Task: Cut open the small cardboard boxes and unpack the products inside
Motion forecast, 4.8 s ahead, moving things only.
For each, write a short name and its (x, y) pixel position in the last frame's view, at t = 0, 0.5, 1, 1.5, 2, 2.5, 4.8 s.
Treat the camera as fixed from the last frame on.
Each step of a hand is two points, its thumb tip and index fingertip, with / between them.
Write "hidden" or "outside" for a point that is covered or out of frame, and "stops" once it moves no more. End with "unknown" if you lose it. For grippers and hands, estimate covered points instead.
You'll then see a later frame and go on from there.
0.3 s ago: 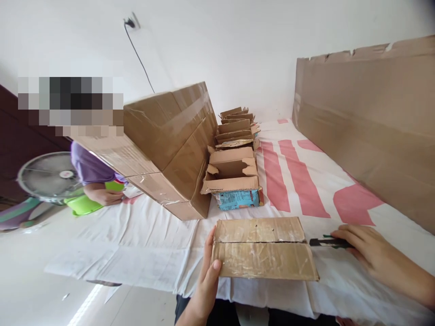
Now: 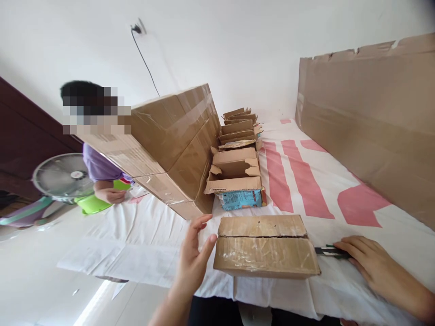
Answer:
left hand: (214, 234)/(213, 218) (242, 244)/(247, 231) (239, 228)/(244, 232) (241, 224)/(244, 232) (241, 224)/(243, 228) (237, 226)/(242, 230) outside

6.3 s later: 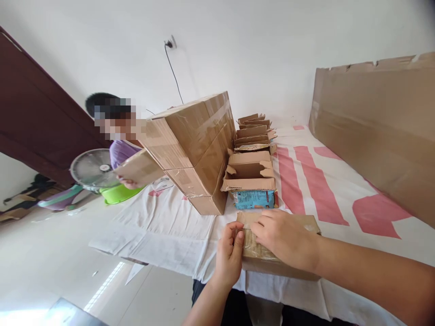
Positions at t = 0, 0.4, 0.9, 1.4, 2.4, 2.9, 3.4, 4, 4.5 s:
left hand: (241, 230)/(242, 228) (242, 230)/(242, 228) (242, 230)/(242, 227) (243, 232)/(241, 227) (241, 235)/(237, 225) (240, 269)/(243, 278) (251, 271)/(254, 269) (250, 267)/(254, 269) (254, 270)/(258, 260)
right hand: (259, 230)/(260, 238) (262, 232)/(260, 239) (256, 235)/(255, 239) (260, 231)/(262, 235) (377, 299)/(379, 313) (366, 266)/(373, 278) (312, 236)/(308, 236) (313, 234)/(311, 240) (292, 242)/(284, 227)

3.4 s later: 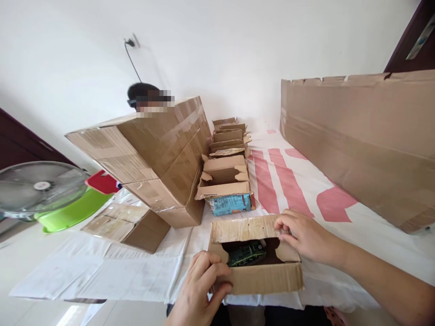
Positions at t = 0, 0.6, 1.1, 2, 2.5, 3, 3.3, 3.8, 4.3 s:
small taped cardboard box: (255, 256) (255, 256) (254, 257) (254, 256) (257, 257) (251, 251) (252, 245) (252, 251) (253, 249)
left hand: (225, 281)/(229, 277) (225, 276)/(228, 278) (229, 278)/(232, 267) (227, 279)/(234, 273) (233, 261)/(231, 262) (211, 270)/(211, 256) (212, 273)/(215, 263) (230, 235)/(229, 228) (239, 261)/(242, 258)
right hand: (283, 233)/(278, 233) (283, 231)/(282, 236) (265, 242)/(257, 228) (267, 214)/(260, 217) (256, 227)/(258, 226) (298, 243)/(286, 239) (297, 241)/(285, 242) (298, 243)/(287, 244) (296, 242)/(289, 246)

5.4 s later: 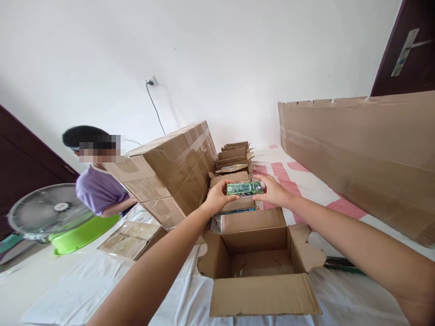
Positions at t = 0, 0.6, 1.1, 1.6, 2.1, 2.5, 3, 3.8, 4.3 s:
small taped cardboard box: (260, 263) (260, 263) (246, 257) (227, 241) (226, 238) (228, 233) (229, 224) (229, 205) (229, 198)
green pouch with white cap: (245, 188) (358, 271) (295, 296) (260, 288) (253, 289) (247, 278) (248, 262) (247, 238) (243, 224)
open cardboard box with blue side: (235, 201) (235, 201) (235, 201) (235, 201) (235, 201) (235, 201) (235, 201) (236, 172) (233, 168)
left hand: (242, 198)/(235, 185) (199, 231)/(199, 229) (217, 293)/(214, 285) (201, 275)/(193, 273) (239, 300)/(243, 281) (235, 286)/(238, 271) (234, 272)/(240, 255) (236, 247)/(241, 232) (235, 230)/(237, 218)
right hand: (254, 198)/(252, 179) (390, 282)/(343, 247) (303, 322)/(290, 282) (266, 305)/(262, 275) (273, 308)/(262, 273) (272, 308)/(262, 275) (271, 309)/(259, 279) (261, 310)/(259, 287) (265, 311)/(259, 289)

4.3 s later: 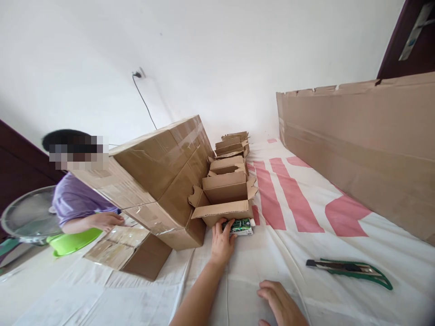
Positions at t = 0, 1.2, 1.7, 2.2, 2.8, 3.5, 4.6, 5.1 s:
green utility knife: (350, 269) (350, 269) (350, 269) (350, 269) (350, 269) (319, 250) (308, 273) (310, 272)
small taped cardboard box: (129, 252) (129, 252) (126, 260) (112, 311) (214, 293) (240, 285) stops
left hand: (231, 233)/(233, 220) (203, 259)/(201, 253) (106, 280)/(105, 278) outside (174, 275)/(173, 278) (199, 259)/(202, 262) stops
right hand: (263, 321)/(257, 298) (266, 323)/(258, 318) (267, 325)/(257, 321) outside/(257, 323) (275, 309)/(268, 297) (313, 254)/(314, 243) (323, 277)/(284, 265) (319, 275)/(285, 266)

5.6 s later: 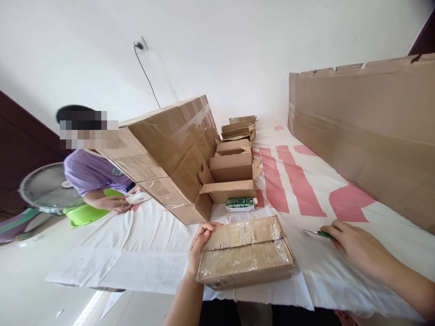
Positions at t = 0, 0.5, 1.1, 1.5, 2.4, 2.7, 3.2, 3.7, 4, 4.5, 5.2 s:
green utility knife: (332, 236) (355, 256) stops
small taped cardboard box: (245, 253) (245, 253) (246, 253) (245, 253) (246, 253) (245, 254) (245, 253) (245, 252) (244, 252) (241, 253) (235, 253)
right hand: (336, 234)/(321, 231) (297, 262)/(293, 249) (285, 251)/(285, 256) (282, 249)/(282, 259) (290, 233)/(286, 237) (295, 239)/(278, 238) (280, 233)/(276, 243) (283, 222)/(280, 230) (288, 219)/(285, 225) (321, 217)/(319, 223) (379, 311)/(373, 313)

